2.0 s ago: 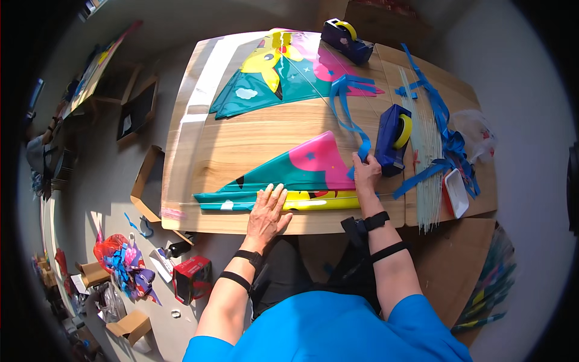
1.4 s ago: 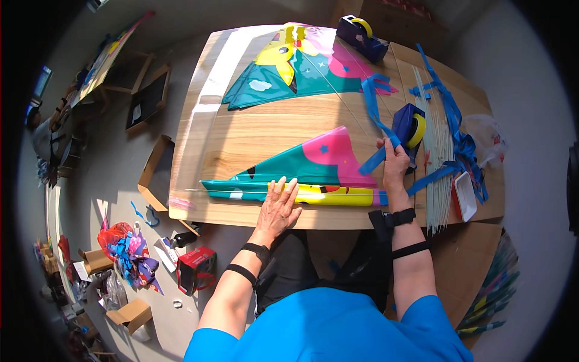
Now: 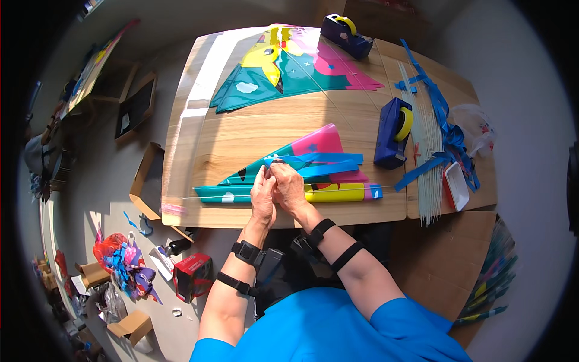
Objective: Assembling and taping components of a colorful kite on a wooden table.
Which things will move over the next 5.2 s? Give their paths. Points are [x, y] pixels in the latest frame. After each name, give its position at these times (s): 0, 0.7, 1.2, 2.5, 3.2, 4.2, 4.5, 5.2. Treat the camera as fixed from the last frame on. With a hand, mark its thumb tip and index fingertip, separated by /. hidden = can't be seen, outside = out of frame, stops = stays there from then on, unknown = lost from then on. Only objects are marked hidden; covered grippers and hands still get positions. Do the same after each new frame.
blue ribbon tail: [317, 164] [316, 163] [312, 164] [307, 166] [309, 168] [293, 174] [299, 173] [304, 173]
left hand: [274, 177]/[265, 165] [276, 172]/[269, 165] [266, 163]/[259, 154] [265, 174]/[261, 157] [264, 176]/[259, 158] [261, 178]/[258, 160] [262, 178]/[258, 160] [262, 175]/[263, 167]
right hand: [270, 176]/[272, 169] [279, 188]/[273, 166] [281, 189]/[268, 162] [301, 152]/[292, 150] [348, 162]/[351, 158] [295, 177]/[297, 167] [331, 172]/[336, 170] [345, 171]/[344, 166]

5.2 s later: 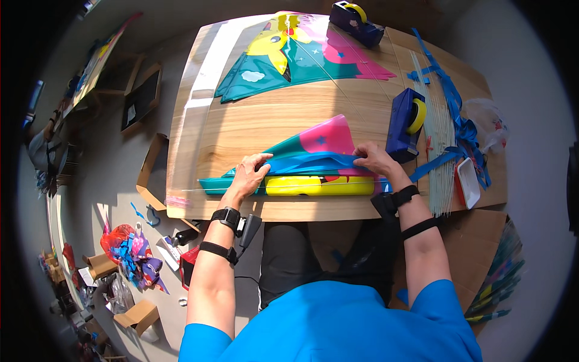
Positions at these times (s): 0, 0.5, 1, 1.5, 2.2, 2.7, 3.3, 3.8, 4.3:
teal, pink and yellow rolled kite: [301, 174] [301, 174] [301, 174] [301, 174] [304, 172] [302, 172] [300, 161] [302, 161] [304, 158]
left hand: [269, 166]/[271, 157] [268, 165]/[264, 164] [262, 166]/[260, 159] [264, 164]/[265, 160] [272, 182]/[267, 165] [263, 192]/[272, 170] [256, 166]/[260, 157] [258, 163]/[261, 156] [261, 173]/[270, 156]
right hand: [355, 163]/[354, 158] [355, 161]/[356, 158] [354, 164]/[357, 159] [353, 163]/[357, 155] [334, 189]/[340, 167] [345, 191]/[335, 166] [351, 164]/[351, 159] [349, 159]/[353, 152] [348, 173]/[349, 156]

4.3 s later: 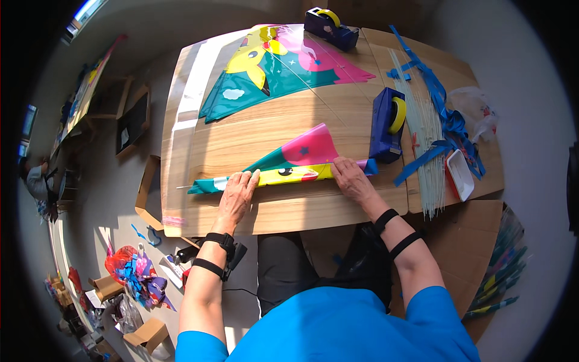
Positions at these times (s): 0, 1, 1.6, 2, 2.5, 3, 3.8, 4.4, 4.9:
teal, pink and yellow rolled kite: [288, 170] [284, 180] [278, 177] [277, 178] [283, 196] [314, 187] [312, 180] [310, 174] [340, 160]
left hand: [249, 188]/[256, 171] [248, 186]/[253, 171] [284, 189]/[291, 173] [284, 193]/[289, 177] [311, 202]/[309, 201] [335, 211]/[336, 193] [331, 210]/[333, 187] [332, 220]/[336, 201] [294, 208]/[299, 209]
right hand: [334, 180]/[333, 163] [334, 173]/[343, 162] [317, 158]/[314, 144] [321, 185]/[316, 174] [325, 222]/[326, 209] [354, 250]/[342, 251] [334, 276]/[328, 259] [348, 249]/[346, 231] [345, 181]/[336, 182]

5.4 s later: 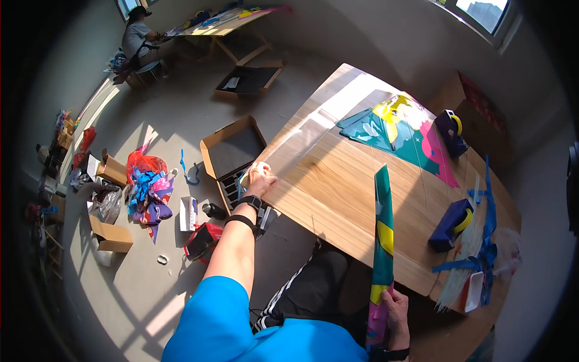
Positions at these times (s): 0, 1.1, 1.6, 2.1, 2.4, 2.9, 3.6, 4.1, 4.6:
teal, pink and yellow rolled kite: [384, 258] [346, 265] [379, 288] [370, 330] [369, 324] [367, 317] [363, 309] [365, 305] [367, 256]
clear plastic sleeve: [303, 131] [304, 143] [359, 169] [360, 174] [360, 173] [370, 175] [361, 182] [366, 186] [375, 195]
left hand: [272, 181]/[266, 171] [300, 203]/[293, 182] [347, 240]/[355, 222] [355, 251]/[357, 233] [355, 243]/[355, 236] [363, 244]/[361, 241] [369, 242]/[366, 240] [370, 251]/[368, 248] [365, 278]/[364, 274]
right hand: [383, 291]/[378, 291] [356, 297]/[355, 300] [380, 320]/[378, 324] outside [372, 359]/[368, 359] [371, 351]/[365, 351] [366, 341]/[363, 341] [368, 333]/[365, 331] [365, 278]/[367, 282]

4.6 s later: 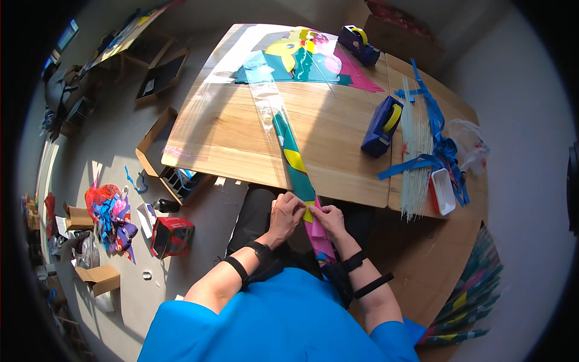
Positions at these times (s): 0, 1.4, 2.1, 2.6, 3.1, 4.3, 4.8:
teal, pink and yellow rolled kite: [303, 187] [296, 175] [291, 167] [289, 158] [283, 150] [266, 140] [259, 134]
clear plastic sleeve: [276, 122] [277, 116] [280, 126] [280, 120] [275, 127] [266, 143] [260, 138]
left hand: [303, 207]/[299, 204] [299, 180]/[311, 186] [300, 197]/[304, 199] [300, 188]/[307, 191] [297, 191]/[312, 200] [291, 214]/[302, 221] [286, 219]/[299, 230]
right hand: [308, 209]/[315, 214] [312, 219]/[315, 228] [314, 222]/[325, 212] [319, 261]/[320, 255] [318, 245]/[323, 240] [298, 223]/[310, 214] [289, 220]/[303, 209]

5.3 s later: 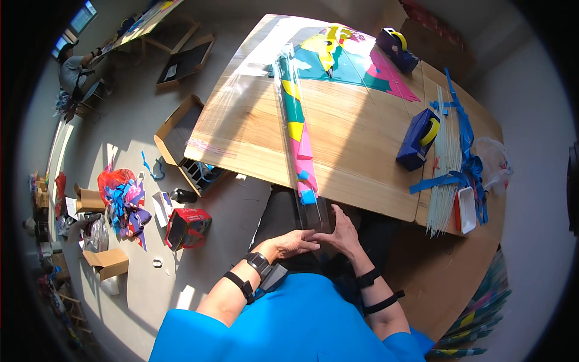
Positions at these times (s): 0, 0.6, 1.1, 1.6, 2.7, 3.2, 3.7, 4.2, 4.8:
teal, pink and yellow rolled kite: [296, 129] [310, 127] [343, 99] stops
clear plastic sleeve: [297, 136] [311, 131] [341, 107] stops
left hand: [318, 243]/[319, 234] [322, 186]/[320, 186] [323, 165]/[323, 142] [327, 187]/[333, 166] [324, 179]/[338, 165] [328, 177]/[339, 166] [327, 177]/[339, 164] [327, 180]/[339, 166] [326, 201]/[337, 173]
right hand: [316, 232]/[334, 205] [329, 206]/[328, 207] [355, 191]/[356, 183] [349, 193]/[348, 183] [337, 197]/[338, 190] [326, 196]/[328, 194] [328, 195]/[329, 188] [341, 264]/[343, 248] [356, 189]/[349, 177]

